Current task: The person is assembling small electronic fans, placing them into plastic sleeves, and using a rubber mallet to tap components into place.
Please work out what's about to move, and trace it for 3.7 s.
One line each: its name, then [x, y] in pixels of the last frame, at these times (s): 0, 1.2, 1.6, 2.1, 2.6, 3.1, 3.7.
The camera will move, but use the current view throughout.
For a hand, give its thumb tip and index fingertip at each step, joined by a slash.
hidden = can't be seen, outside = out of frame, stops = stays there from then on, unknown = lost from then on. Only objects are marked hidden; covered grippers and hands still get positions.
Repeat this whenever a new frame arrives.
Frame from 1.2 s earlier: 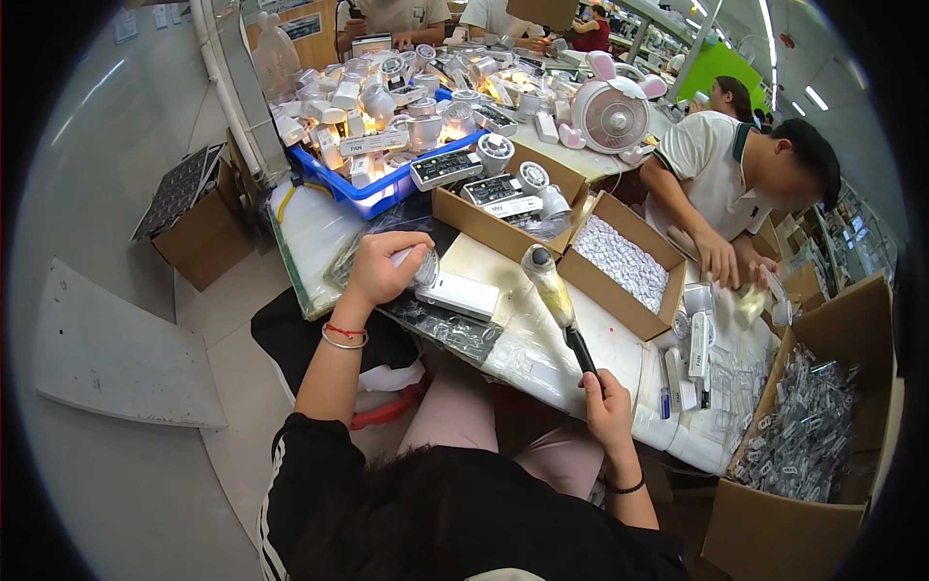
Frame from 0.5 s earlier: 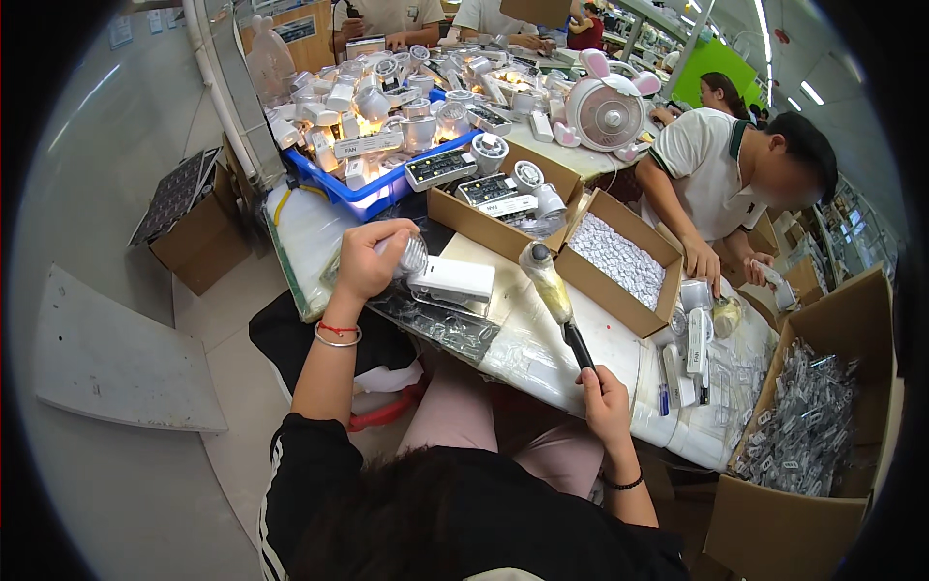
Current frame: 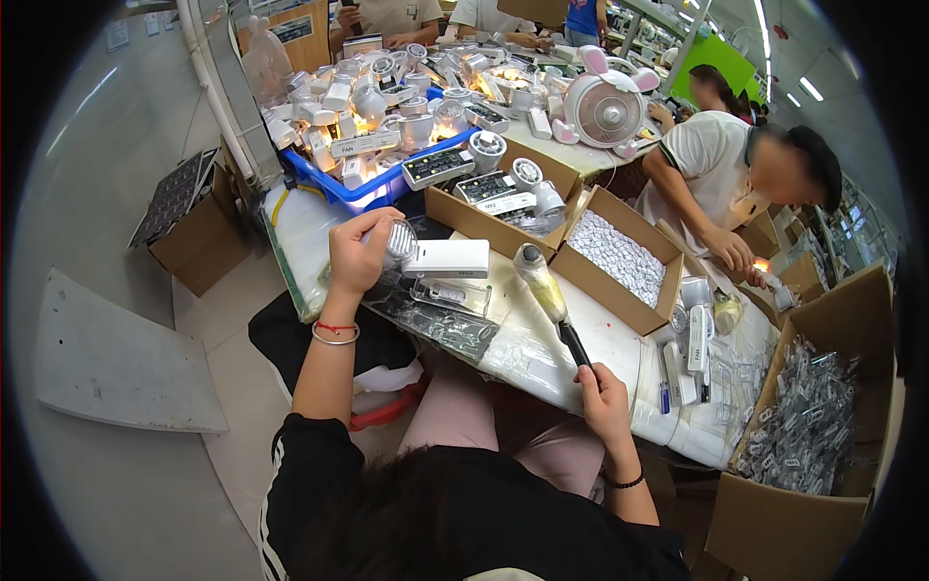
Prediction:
white rectangular device with a round silver head: [437, 257] [446, 287] [444, 284] [445, 283] [448, 290] [444, 286] [450, 302]
tape-wrapped mallet with a black handle: [552, 304] [550, 306] [500, 306] [538, 294] [461, 349] [542, 317] [537, 302]
left hand: [384, 218]/[396, 218] [411, 245]/[415, 241] [412, 244]/[415, 240] [410, 244]/[412, 240] [415, 250]/[415, 244] [412, 249]/[413, 243] [407, 266]/[416, 252]
right hand: [581, 367]/[575, 382] [578, 369]/[575, 384] [539, 382]/[539, 396] [555, 379]/[559, 397] [515, 412]/[519, 421] [537, 406]/[531, 419] [575, 357]/[589, 355]

